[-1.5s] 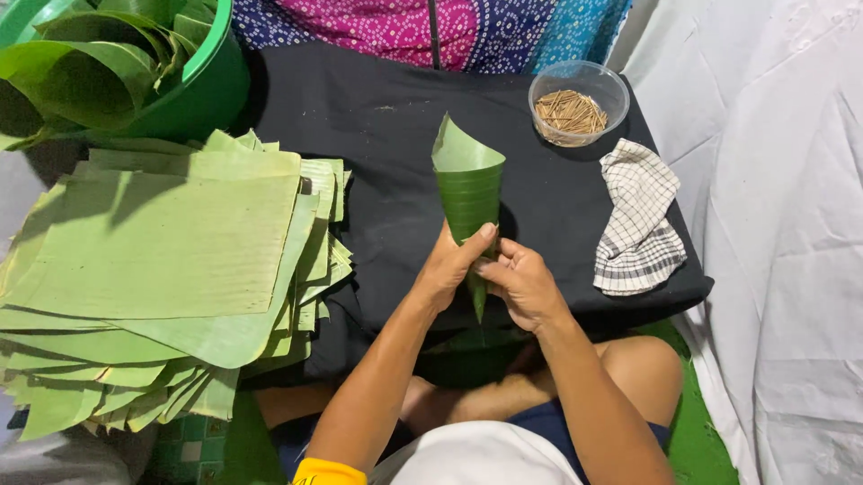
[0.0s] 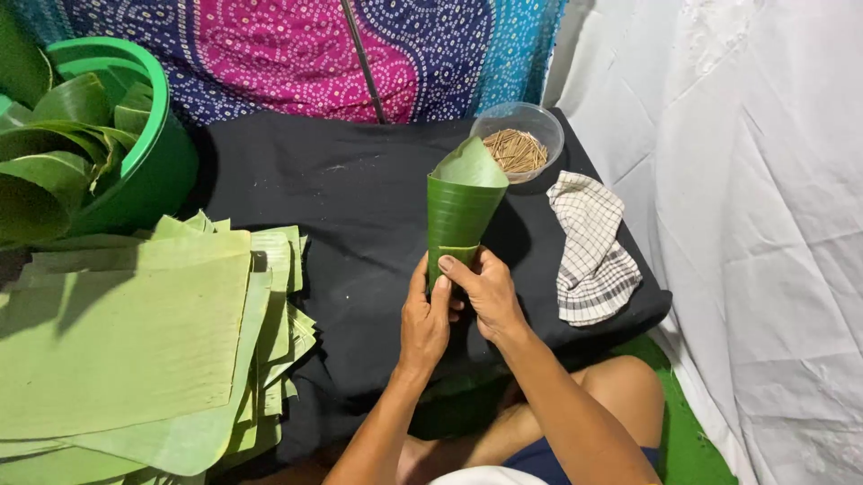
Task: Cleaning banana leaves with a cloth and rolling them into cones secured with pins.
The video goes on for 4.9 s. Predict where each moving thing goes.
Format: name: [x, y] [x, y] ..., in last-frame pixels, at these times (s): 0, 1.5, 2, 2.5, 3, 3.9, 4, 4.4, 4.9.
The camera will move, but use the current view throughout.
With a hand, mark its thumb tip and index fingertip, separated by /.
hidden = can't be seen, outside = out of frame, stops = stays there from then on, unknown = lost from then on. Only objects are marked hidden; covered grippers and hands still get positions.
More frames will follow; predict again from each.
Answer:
rolled banana leaf cone: [460, 218] [461, 150] [462, 155] [463, 156] [459, 161] [454, 165] [452, 166] stops
left hand: [444, 275]/[435, 246] [461, 196]/[444, 178] [462, 201]/[446, 184] [461, 205]/[443, 187] [459, 208]/[443, 189] [455, 212]/[441, 193] [453, 214]/[438, 196] [451, 216]/[436, 199] [447, 217]/[434, 198]
right hand: [445, 260]/[447, 252] [522, 179]/[523, 175] [521, 185]/[517, 181] [518, 182]/[514, 179] [523, 170]/[520, 159] [523, 171]/[523, 157] [527, 170]/[525, 151] [530, 179]/[529, 177] [526, 172]/[524, 162]

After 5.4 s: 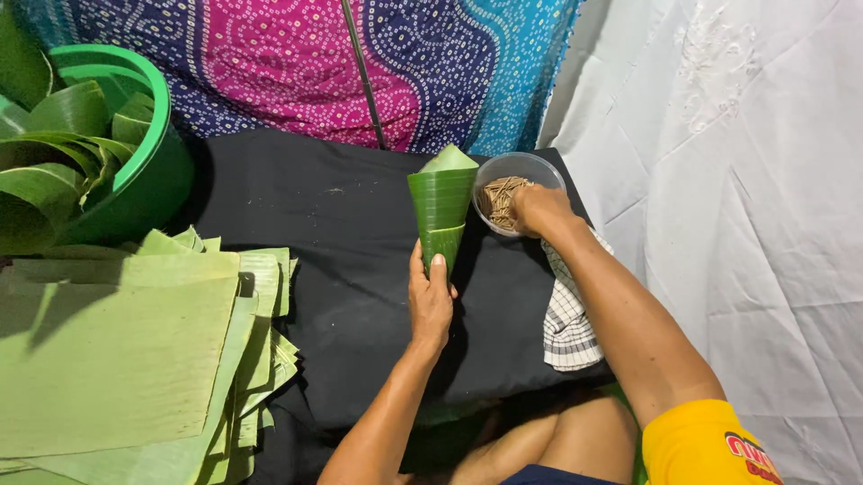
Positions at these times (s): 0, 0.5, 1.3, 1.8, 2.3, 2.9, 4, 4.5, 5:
rolled banana leaf cone: [442, 207] [440, 209] [425, 208] [415, 233] [403, 236] [396, 252] [409, 263] [408, 264] [398, 269]
small wooden pin: hidden hidden [470, 235] [412, 298] [406, 306] [403, 320] [408, 328] [406, 330] [401, 330]
left hand: [439, 255]/[426, 234] [437, 256]/[426, 234] [421, 262]/[409, 240] [401, 304]/[392, 275] [395, 304]/[385, 276] [396, 317]/[384, 292] [402, 329]/[384, 298] [403, 332]/[391, 302] [377, 324]/[390, 298]
right hand: [524, 227]/[517, 218] [520, 212]/[523, 208] [483, 253]/[485, 248] [435, 309]/[424, 295] [427, 321]/[415, 303] [419, 335]/[412, 319] [421, 338]/[414, 327] stops

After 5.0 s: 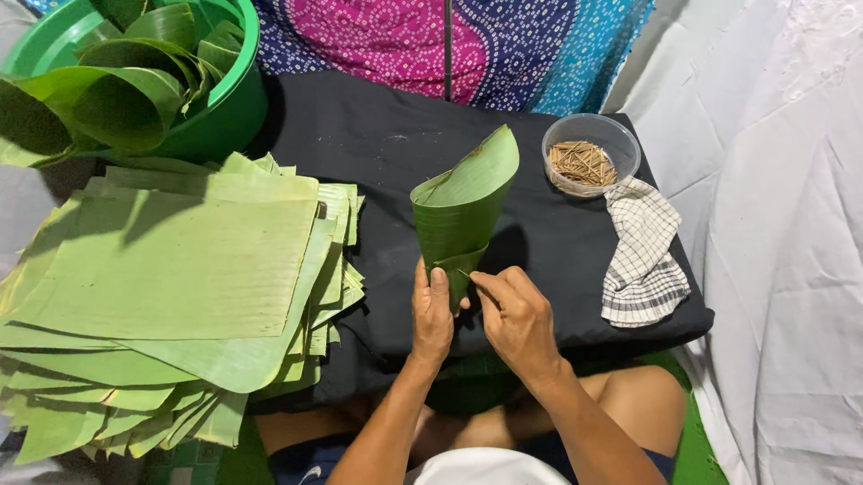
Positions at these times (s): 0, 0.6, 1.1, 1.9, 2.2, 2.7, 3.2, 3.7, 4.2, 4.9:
rolled banana leaf cone: [461, 220] [471, 217] [468, 219] [480, 238] [480, 237] [478, 237] [477, 238] [476, 233] [465, 225] [471, 223]
small wooden pin: [465, 273] [471, 280] [464, 273] [480, 280] stops
left hand: [438, 269]/[448, 248] [447, 277]/[447, 251] [443, 271]/[451, 250] [455, 270]/[469, 262] [456, 274]/[467, 262] [451, 275]/[463, 263] [458, 279]/[465, 267] [457, 279]/[456, 257] [454, 278]/[454, 257] [456, 286]/[453, 257]

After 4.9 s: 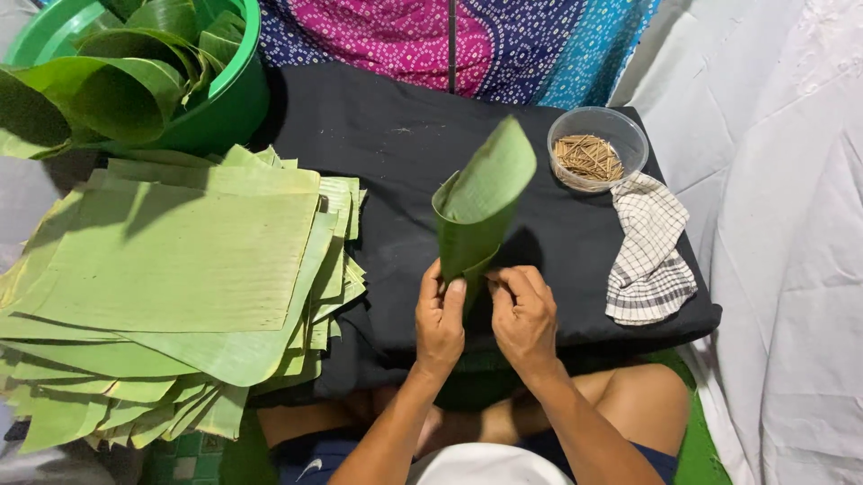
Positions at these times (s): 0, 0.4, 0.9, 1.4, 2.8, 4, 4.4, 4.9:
rolled banana leaf cone: [475, 220] [473, 226] [470, 227] [494, 256] [454, 227] [458, 260] [457, 270] [457, 278]
small wooden pin: [484, 276] [481, 279] [487, 284] hidden [479, 284] [491, 289] [496, 288] [498, 294]
left hand: [458, 283]/[456, 254] [460, 289]/[457, 263] [458, 294]/[461, 264] [477, 305]/[470, 281] [473, 292]/[459, 271] [463, 296]/[458, 259] [465, 295]/[471, 279] [481, 302]/[477, 281]
right hand: [496, 280]/[495, 272] [507, 293]/[496, 280] [497, 290]/[497, 281] [501, 304]/[500, 296] [491, 288]/[494, 277] [503, 290]/[501, 285] [506, 289]/[505, 283] [506, 294]/[508, 291]

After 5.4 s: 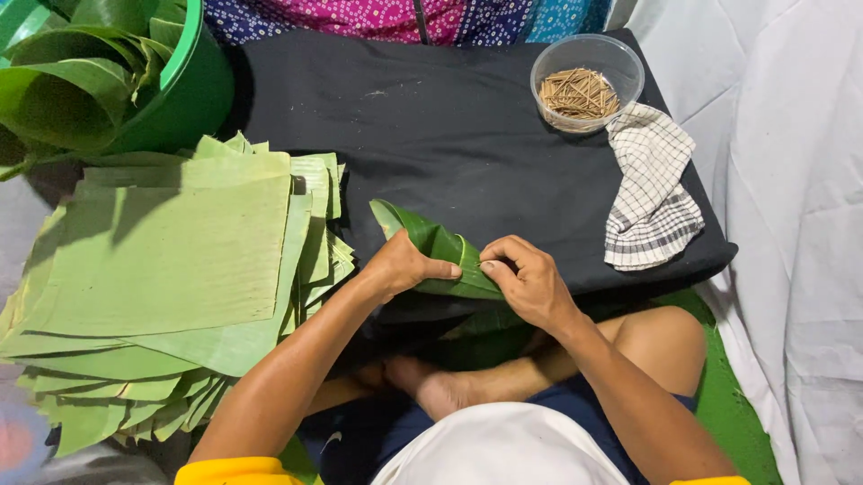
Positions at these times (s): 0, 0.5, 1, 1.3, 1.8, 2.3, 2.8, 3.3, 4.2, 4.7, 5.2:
rolled banana leaf cone: [440, 252] [445, 257] [446, 256] [446, 254] [447, 254] [437, 236] [448, 191] [450, 181] [480, 258] [455, 183] [461, 280]
small wooden pin: [479, 264] [480, 268] [482, 271] [480, 274] [478, 279] [455, 261] [462, 222] [456, 225] hidden hidden hidden
left hand: [459, 273]/[454, 256] [457, 287]/[455, 265] [456, 287]/[459, 263] [457, 286]/[459, 265] [458, 289]/[459, 266] [428, 204]/[434, 193] [414, 187]/[389, 179] [469, 237]/[403, 181] [458, 248]/[435, 222] [477, 257]/[449, 210] [435, 258]/[434, 237]
right hand: [486, 263]/[485, 259] [490, 262]/[485, 263] [490, 266]/[487, 267] [490, 268]/[485, 268] [485, 281]/[482, 279] [472, 267]/[462, 246] [473, 232]/[472, 208] [482, 219]/[479, 202] [491, 254]/[493, 225] [474, 242]/[473, 206] [470, 273]/[472, 246]

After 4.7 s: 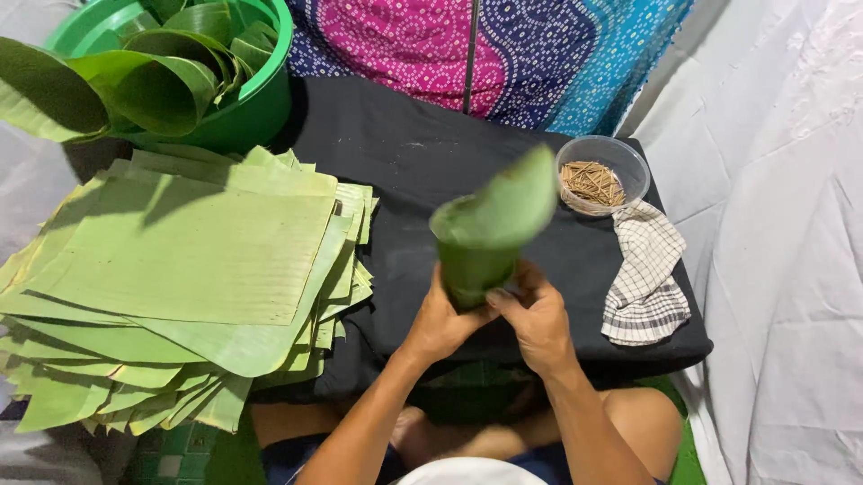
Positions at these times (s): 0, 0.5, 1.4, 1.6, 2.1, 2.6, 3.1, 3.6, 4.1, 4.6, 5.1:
rolled banana leaf cone: [485, 236] [485, 322] [530, 283] [512, 297] [503, 279] [494, 260] [476, 238] [416, 216] [415, 179] [287, 191] [217, 79]
left hand: [495, 305]/[474, 258] [461, 299]/[470, 279] [475, 303]/[470, 251] [475, 302]/[470, 267] [453, 286]/[457, 260] [483, 275]/[431, 222] [485, 291]/[424, 191] [443, 245]/[410, 208] [387, 257]/[337, 202] [253, 227]/[178, 176] [143, 125]/[73, 45]
right hand: [493, 291]/[497, 259] [493, 317]/[504, 293] [516, 303]/[516, 274] [499, 309]/[509, 271] [542, 283]/[562, 223] [538, 247]/[541, 233] [516, 259]/[511, 250] [471, 234]/[487, 165] [445, 238]/[433, 207] [289, 208]/[261, 163] [248, 118]/[231, 108]

